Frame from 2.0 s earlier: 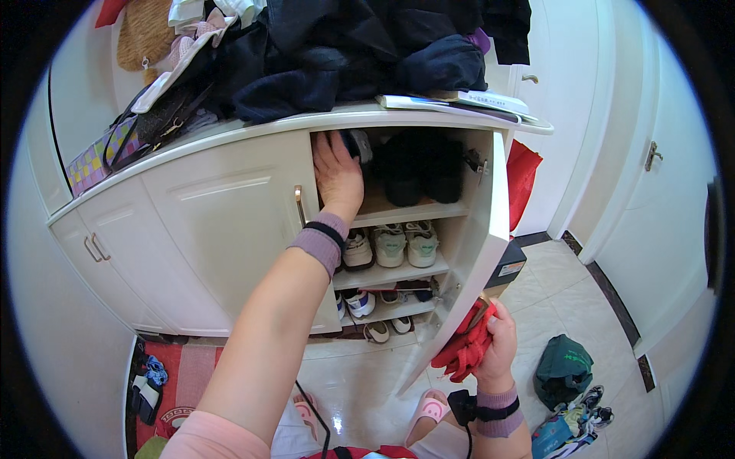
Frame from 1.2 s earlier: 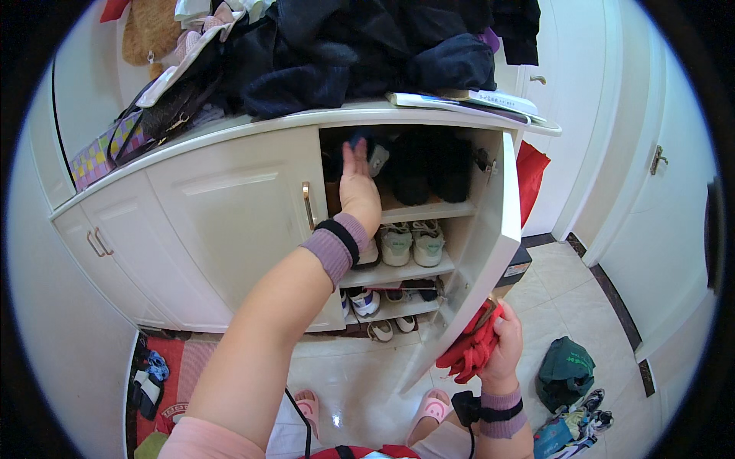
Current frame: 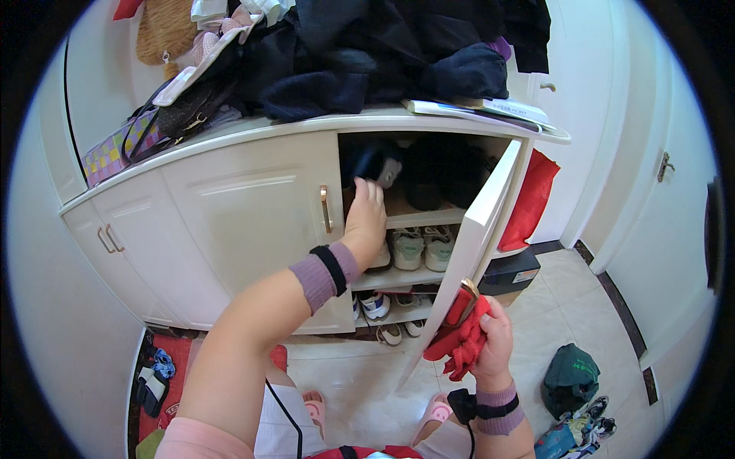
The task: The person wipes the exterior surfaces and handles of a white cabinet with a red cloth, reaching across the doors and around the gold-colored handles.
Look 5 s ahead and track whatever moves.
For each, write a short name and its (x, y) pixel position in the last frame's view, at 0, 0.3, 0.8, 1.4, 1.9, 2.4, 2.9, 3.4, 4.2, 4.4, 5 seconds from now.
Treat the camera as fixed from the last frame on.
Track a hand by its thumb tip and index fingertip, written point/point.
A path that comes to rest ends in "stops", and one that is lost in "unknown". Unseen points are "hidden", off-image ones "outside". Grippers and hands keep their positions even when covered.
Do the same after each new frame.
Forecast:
red cloth: (458, 336) (447, 329) (450, 329) (442, 322) (427, 298) (427, 290) (346, 163) (480, 172) (376, 151) (363, 152) (519, 164)
white cabinet door with gold handle: (462, 266) (453, 258) (453, 258) (443, 259) (417, 222) stops
dark blue slipper with gray bear: (377, 165) (366, 154) (360, 156) (368, 165) hidden hidden hidden hidden hidden hidden hidden
left hand: (373, 216)/(371, 194) (376, 198)/(378, 163) (357, 208)/(364, 168) (373, 267)/(376, 231) (347, 278)/(335, 233) (369, 286)/(361, 237) (370, 299)/(357, 249) unknown
right hand: (484, 314)/(470, 303) (471, 309)/(458, 294) (474, 312)/(460, 297) (465, 306)/(451, 286) (451, 280)/(438, 261) (443, 281)/(438, 257) (346, 188)/(334, 164) (485, 181)/(493, 153) (367, 185)/(350, 152) (349, 186)/(338, 158) (504, 169)/(515, 142)

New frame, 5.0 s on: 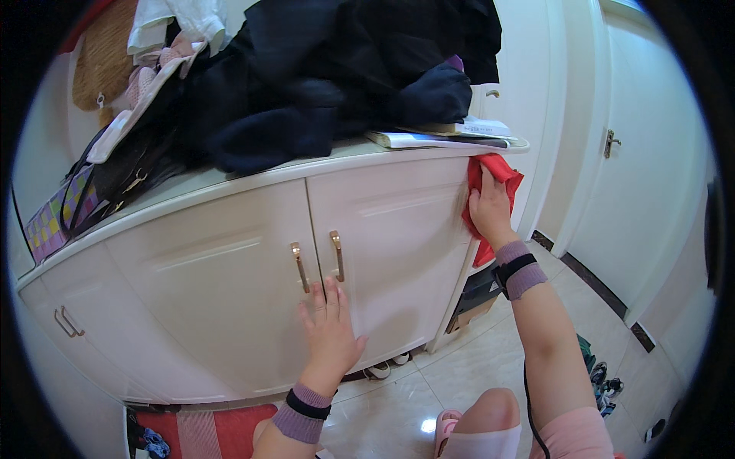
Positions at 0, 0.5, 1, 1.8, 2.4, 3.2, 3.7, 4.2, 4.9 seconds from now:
red cloth: (488, 181) (366, 194) (415, 195) (451, 254) (468, 193) (463, 253) (462, 216) (445, 226) (442, 211)
left hand: (362, 338)/(336, 289) (363, 339)/(342, 287) (359, 341)/(336, 290) (358, 340)/(332, 289) (358, 341)/(331, 291) (377, 325)/(355, 281) (447, 213)/(470, 196) (448, 246)/(469, 228) (445, 229)/(468, 201)
right hand: (473, 189)/(482, 160) (339, 228)/(344, 196) (388, 223)/(399, 218) (444, 245)/(465, 229) (458, 184)/(477, 160) (457, 249)/(462, 224) (490, 216)/(480, 211) (518, 216)/(510, 212) (509, 219)/(501, 216)

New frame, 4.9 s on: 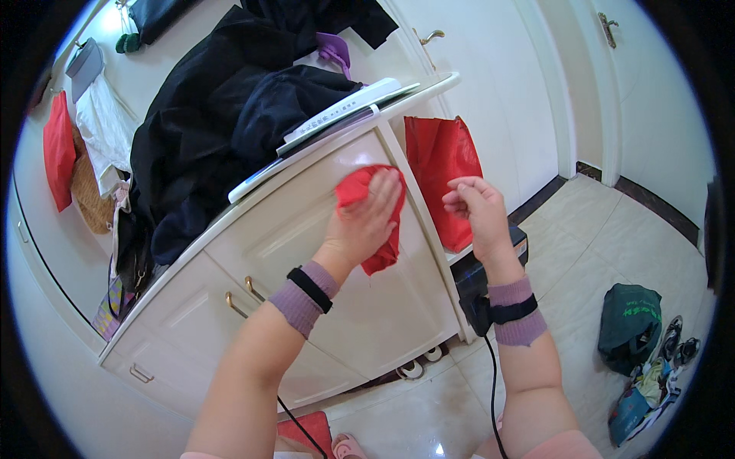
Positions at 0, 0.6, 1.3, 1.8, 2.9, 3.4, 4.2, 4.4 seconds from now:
red cloth: (372, 209) (361, 186) (365, 193) (352, 205) (360, 186) (303, 232) (348, 193) (376, 177)
left hand: (389, 224)/(398, 185) (379, 181)/(379, 149) (385, 190)/(383, 154) (371, 211)/(368, 168) (381, 188)/(378, 145) (328, 242)/(321, 199) (374, 197)/(368, 152) (397, 181)/(394, 137)
right hand: (461, 185)/(450, 184) (424, 217)/(426, 210) (423, 218)/(426, 204) (429, 215)/(435, 201) (422, 229)/(430, 199) (429, 225)/(433, 197) (423, 230)/(427, 198) (429, 228)/(433, 199)

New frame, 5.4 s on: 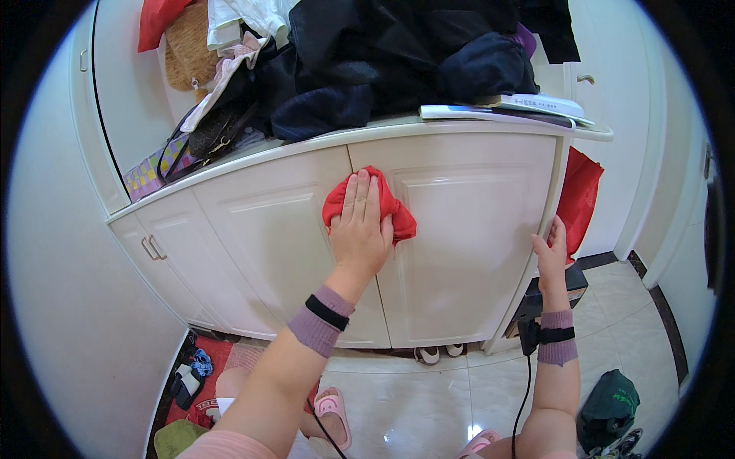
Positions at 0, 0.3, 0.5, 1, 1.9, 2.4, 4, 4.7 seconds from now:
red cloth: (369, 207) (372, 202) (379, 219) (384, 251) (418, 238) (423, 210) (404, 290) (419, 230)
left hand: (385, 216)/(373, 177) (381, 206)/(381, 171) (394, 230)/(398, 199) (365, 236)/(374, 216) (372, 237)/(371, 219) (372, 241)/(370, 219) (354, 250)/(363, 239) (355, 252)/(363, 239)
right hand: (534, 237)/(548, 215) (536, 234)/(552, 214) (513, 223)/(533, 196) (395, 267)/(395, 243) (428, 253)/(424, 236) (424, 234)/(421, 219) (398, 294)/(402, 288) (426, 230)/(420, 207)

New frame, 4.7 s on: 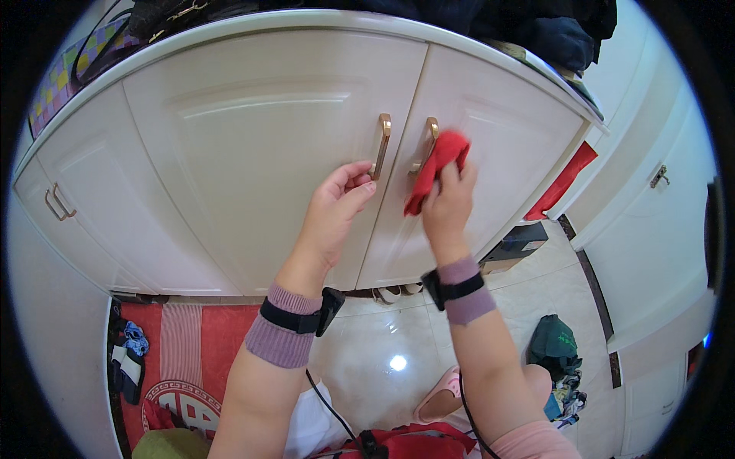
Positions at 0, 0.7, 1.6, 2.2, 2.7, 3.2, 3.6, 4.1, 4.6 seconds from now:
red cloth: (439, 166) (393, 201) (408, 148) (400, 165) (392, 219) (468, 102) (394, 249) (414, 194) (469, 143)
left hand: (368, 184)/(369, 168) (374, 185)/(375, 169) (367, 184)/(372, 172) (346, 180)/(350, 168) (347, 179)/(351, 169) (343, 182)/(347, 175) (345, 177)/(349, 171) (334, 180)/(339, 174) (364, 182)/(371, 181)
right hand: (445, 167)/(446, 141) (383, 218)/(393, 197) (382, 191)/(402, 166) (384, 172)/(402, 164) (379, 235)/(389, 218) (455, 131)/(464, 103) (388, 253)/(400, 240) (404, 206)/(429, 180) (451, 145)/(491, 127)

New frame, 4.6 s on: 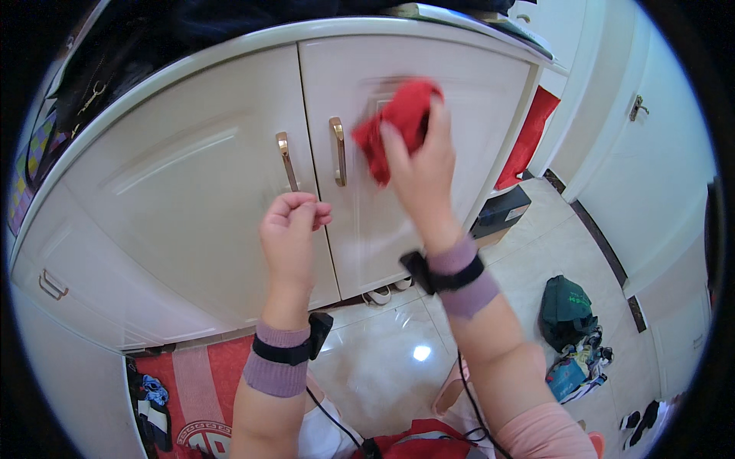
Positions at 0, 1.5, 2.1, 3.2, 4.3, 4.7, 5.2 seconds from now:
red cloth: (397, 124) (394, 200) (403, 200) (424, 205) (422, 241) (472, 106) (442, 216)
left hand: (296, 199)/(303, 195) (348, 212)/(331, 169) (342, 212)/(334, 166) (344, 209)/(334, 164) stops
right hand: (378, 133)/(418, 99) (382, 195)/(411, 178) (393, 193)/(420, 178) (422, 193)/(439, 186) (425, 236)/(441, 223) (472, 85)/(487, 77) (447, 202)/(453, 195)

